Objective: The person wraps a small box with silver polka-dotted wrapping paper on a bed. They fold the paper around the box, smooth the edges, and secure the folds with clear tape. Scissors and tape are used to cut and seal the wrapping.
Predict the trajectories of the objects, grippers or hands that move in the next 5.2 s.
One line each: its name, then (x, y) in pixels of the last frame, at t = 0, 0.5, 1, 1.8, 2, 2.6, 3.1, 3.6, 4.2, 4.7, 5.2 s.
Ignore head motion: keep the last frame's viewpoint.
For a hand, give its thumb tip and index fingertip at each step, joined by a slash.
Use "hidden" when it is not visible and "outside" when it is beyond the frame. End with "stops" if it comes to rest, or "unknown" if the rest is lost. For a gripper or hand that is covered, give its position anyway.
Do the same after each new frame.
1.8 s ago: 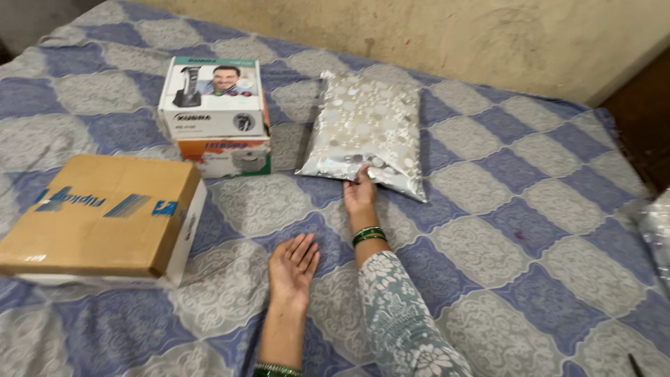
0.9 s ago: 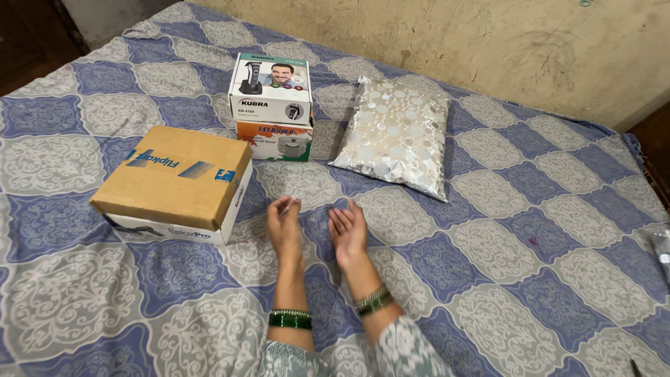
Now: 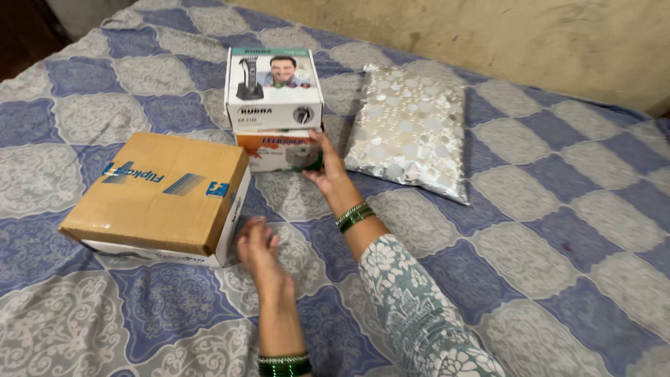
white and teal Kubra hair clipper box: (273, 87) (373, 205) outside outside outside outside outside outside outside outside outside
orange, white and green product box: (280, 150) (350, 270) outside outside stops
left hand: (259, 220)/(258, 220) (248, 240)/(253, 211) (356, 348)/(345, 270) (353, 316)/(358, 271) (366, 322)/(365, 272) (358, 309)/(361, 266) (375, 342)/(378, 287) (346, 338)/(344, 283) outside outside unknown
right hand: (314, 134)/(315, 137) (413, 287)/(388, 278) outside outside outside outside outside outside outside outside outside

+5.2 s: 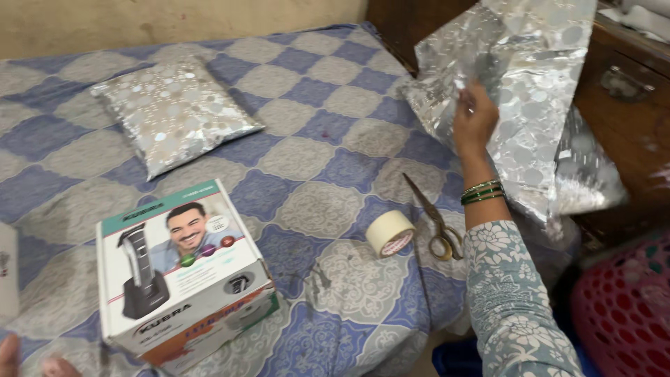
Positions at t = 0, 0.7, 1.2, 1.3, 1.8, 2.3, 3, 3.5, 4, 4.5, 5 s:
white and teal Kubra hair clipper box: (181, 264) (181, 264) (181, 264) (181, 264) (139, 315) outside outside outside (77, 209) (120, 204) (122, 201)
orange, white and green product box: (215, 334) (215, 334) (215, 334) (215, 334) (208, 370) outside outside outside (133, 299) (158, 265) (153, 267)
silver polka-dot wrapping sheet: (487, 115) (311, 129) (297, 141) (294, 147) (273, 173) (169, 234) (211, 223) (174, 277) stops
large curled silver polka-dot wrapping paper: (539, 99) (475, 118) (452, 171) (421, 141) stops
right hand: (462, 95)/(468, 86) (233, 161)/(204, 147) (177, 159)/(178, 159) (185, 177)/(184, 170) (158, 231)/(154, 192) outside outside/(48, 354) outside (162, 193)/(143, 194) (179, 187)/(162, 191) (183, 194)/(171, 191)

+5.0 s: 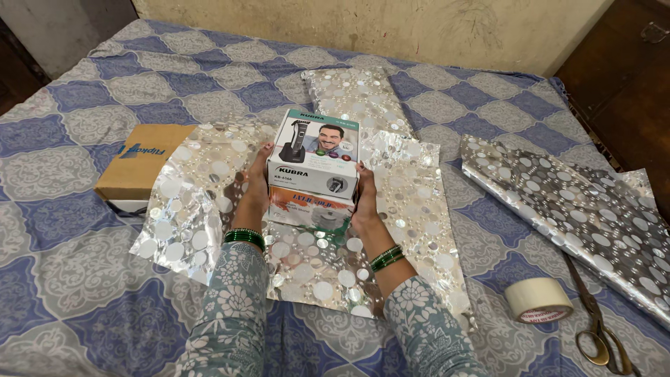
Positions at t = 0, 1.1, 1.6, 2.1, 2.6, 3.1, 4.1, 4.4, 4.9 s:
orange, white and green product box: (311, 210) (314, 200) (329, 262) stops
silver polka-dot wrapping sheet: (309, 226) (309, 226) (309, 226) (311, 228) (302, 227) (316, 221) (347, 278) (330, 278) (338, 283)
left hand: (267, 147)/(283, 147) (274, 151)/(290, 152) (160, 197)/(123, 193) (171, 207)/(153, 214) (220, 142)/(211, 130) (305, 176)/(305, 169) (330, 213)/(320, 216) (297, 197)/(333, 195) (304, 192)/(307, 147)
right hand: (360, 165)/(345, 160) (366, 167)/(363, 146) (438, 185)/(446, 190) (442, 240)/(452, 238) (376, 159)/(380, 161) (329, 177)/(337, 173) (363, 213)/(365, 212) (386, 211)/(386, 207) (420, 211)/(415, 209)

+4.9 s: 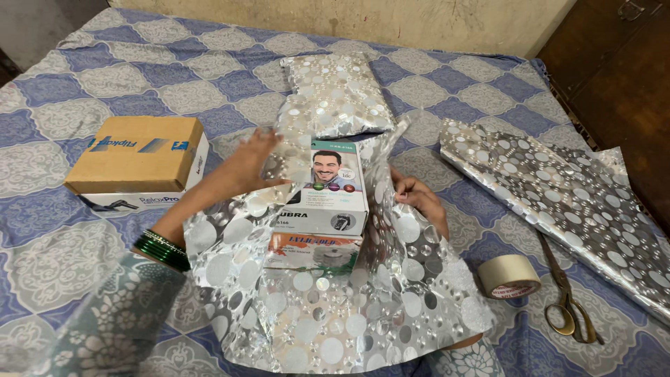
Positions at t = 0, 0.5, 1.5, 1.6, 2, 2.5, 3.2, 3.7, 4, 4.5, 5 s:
white and teal Kubra hair clipper box: (326, 186) (326, 186) (320, 181) (320, 182) (320, 171) (310, 242) (319, 231) stops
orange, white and green product box: (314, 251) (314, 251) (314, 251) (314, 251) (314, 251) (314, 251) (314, 251) (314, 251) (313, 168) (308, 166) (318, 167)
silver polka-dot wrapping sheet: (325, 272) (318, 268) (337, 263) (336, 264) (262, 269) (282, 254) stops
left hand: (288, 183)/(287, 138) (306, 191)/(297, 152) (338, 276)/(336, 250) (319, 276)/(314, 268) (162, 330)/(147, 327) (280, 284)/(235, 245) (296, 261)/(274, 232) (300, 261)/(277, 233) (299, 258)/(275, 228) (295, 256)/(267, 223) (304, 265)/(240, 217)
right hand: (403, 197)/(399, 195) (400, 194)/(397, 194) (342, 163)/(340, 169) (340, 159)/(339, 168) (365, 136)/(364, 120) (350, 243)/(366, 190) (352, 241)/(367, 191) (375, 166)/(366, 175) (344, 171)/(334, 180) (343, 173)/(333, 176) (355, 201)/(359, 161)

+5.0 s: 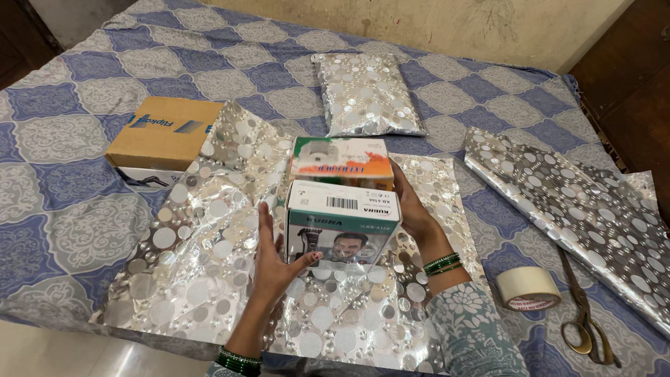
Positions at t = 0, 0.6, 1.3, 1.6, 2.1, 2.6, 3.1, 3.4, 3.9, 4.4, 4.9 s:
orange, white and green product box: (341, 162) (340, 159) (346, 153) (345, 153) (346, 154) (364, 159) (364, 159) (364, 159) (364, 159) (368, 161) (371, 157)
silver polka-dot wrapping sheet: (306, 246) (306, 246) (306, 246) (310, 241) (350, 254) (379, 251) (356, 250) (347, 248) (341, 248) (354, 255) (357, 254)
left hand: (321, 257)/(262, 204) (318, 237)/(298, 206) (274, 226)/(251, 194) (176, 218)/(143, 209) (297, 165)/(296, 156) (335, 205)/(330, 201) (335, 205)/(333, 200) (337, 205)/(329, 202) (335, 204)/(328, 201) (339, 207)/(334, 203) (338, 209)/(336, 202)
right hand: (375, 199)/(381, 160) (380, 244)/(386, 171) (361, 223)/(360, 171) (359, 219)/(356, 175) (358, 219)/(355, 176) (358, 220)/(360, 177) (348, 115)/(367, 135) (334, 107)/(341, 110) (350, 119)/(355, 120) (364, 144)/(370, 145) (403, 155)/(405, 164)

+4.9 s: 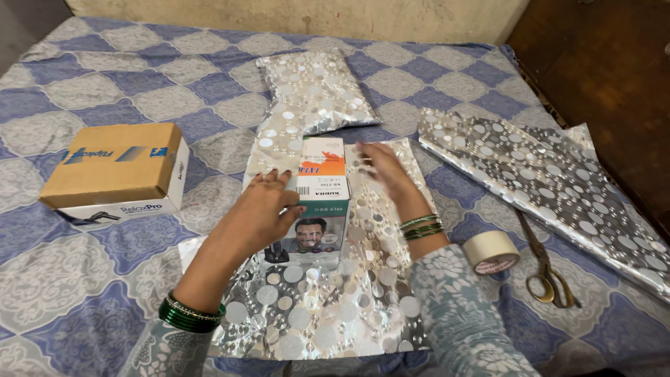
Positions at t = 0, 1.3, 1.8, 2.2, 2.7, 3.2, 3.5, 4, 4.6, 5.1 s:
silver polka-dot wrapping sheet: (314, 253) (325, 253) (324, 249) (337, 240) (348, 237) (343, 247) (345, 241) (319, 245) stops
roll of clear tape: (491, 252) hidden hidden (474, 209) (543, 222) (564, 237) stops
left hand: (299, 211)/(297, 204) (304, 212)/(300, 208) (304, 211)/(299, 206) (307, 208)/(303, 202) (308, 205)/(304, 199) (309, 208)/(305, 201) (308, 209)/(306, 201) (303, 212)/(297, 207) (325, 217)/(314, 199) (328, 200)/(313, 163)
right hand: (361, 147)/(365, 154) (391, 184)/(402, 188) (437, 247)/(417, 198) (475, 231)/(460, 200) (536, 232)/(538, 217) (441, 215)/(454, 215) (426, 177)/(427, 180) (330, 160)/(332, 165) (343, 170)/(343, 167) (327, 187)/(323, 147)

